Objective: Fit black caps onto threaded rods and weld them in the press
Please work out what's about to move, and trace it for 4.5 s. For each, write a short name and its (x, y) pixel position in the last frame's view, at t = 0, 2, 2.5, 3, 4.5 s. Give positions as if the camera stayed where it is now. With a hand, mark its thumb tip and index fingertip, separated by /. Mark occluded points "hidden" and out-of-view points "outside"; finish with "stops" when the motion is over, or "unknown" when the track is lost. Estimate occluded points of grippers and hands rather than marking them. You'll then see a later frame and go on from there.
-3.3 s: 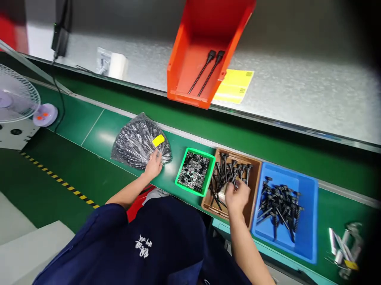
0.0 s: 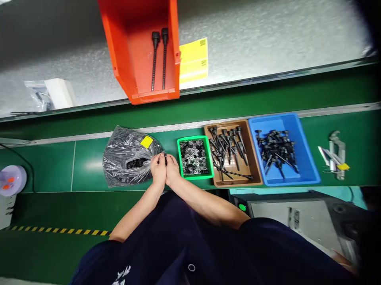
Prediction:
handful of black caps: hidden hidden hidden (145, 161) (193, 167)
left hand: (163, 155)/(164, 155) (129, 146)/(130, 146) unknown

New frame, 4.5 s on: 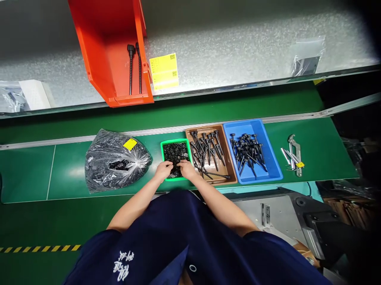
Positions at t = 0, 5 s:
left hand: (171, 165)/(171, 164) (162, 176)/(163, 167)
right hand: (181, 166)/(176, 165) (195, 195)/(191, 195)

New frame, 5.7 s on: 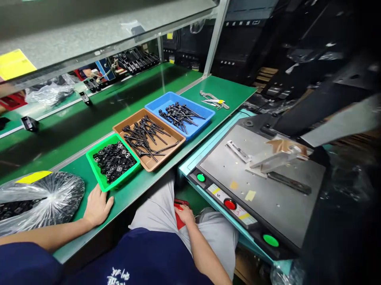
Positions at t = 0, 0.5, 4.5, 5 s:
red plastic stool: (180, 214) (183, 213) (189, 211) (189, 211)
left hand: (111, 197)/(109, 188) (111, 201)/(111, 190) (145, 179)/(147, 173) (226, 196)/(219, 189)
right hand: (175, 207)/(179, 205) (181, 213)/(185, 210) unknown

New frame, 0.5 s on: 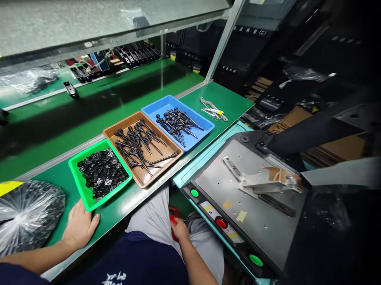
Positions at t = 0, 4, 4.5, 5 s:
small black cap: hidden hidden (220, 218) (231, 212)
left hand: (99, 216)/(100, 203) (138, 200)/(141, 192) (223, 224)/(216, 213) (236, 226)/(235, 212)

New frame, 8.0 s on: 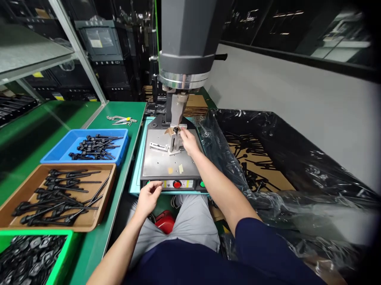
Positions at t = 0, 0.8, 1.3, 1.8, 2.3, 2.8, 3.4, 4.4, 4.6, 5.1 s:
clear plastic film sheet: hidden (214, 141) (218, 173) (211, 190) (184, 176) (184, 161) (203, 164) (188, 153) (188, 146) (194, 132)
left hand: (161, 187)/(162, 184) (160, 190)/(159, 188) (183, 165)/(180, 159) (187, 165)/(182, 167) (170, 159)/(168, 159) (177, 171)/(179, 164) (172, 175)/(173, 178) (152, 147)/(147, 149) (154, 136)/(149, 139) (168, 116)/(164, 120)
right hand: (179, 132)/(177, 130) (208, 124)/(203, 125) (272, 172)/(274, 168) (243, 234)/(245, 227) (211, 227)/(206, 221) (201, 142)/(200, 145) (236, 133)/(237, 137) (215, 119)/(223, 123) (214, 118)/(221, 120) (223, 109)/(225, 111)

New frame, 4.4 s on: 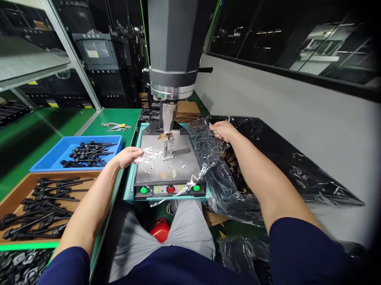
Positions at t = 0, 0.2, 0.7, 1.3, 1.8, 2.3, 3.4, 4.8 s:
clear plastic film sheet: (182, 157) (182, 150) (187, 137) (185, 139) (183, 144) (182, 145) (183, 142) (181, 146)
left hand: (145, 152)/(140, 154) (148, 141)/(142, 144) (162, 122)/(157, 126) (163, 126)/(160, 128) (165, 144)/(154, 140) (166, 150)/(161, 146) (143, 188)/(136, 180) (171, 156)/(169, 157)
right hand: (205, 125)/(212, 128) (204, 123)/(211, 126) (213, 115)/(215, 117) (211, 114)/(215, 116) (174, 165)/(172, 163) (185, 187)/(181, 187) (199, 189)/(203, 182) (160, 181)/(159, 182)

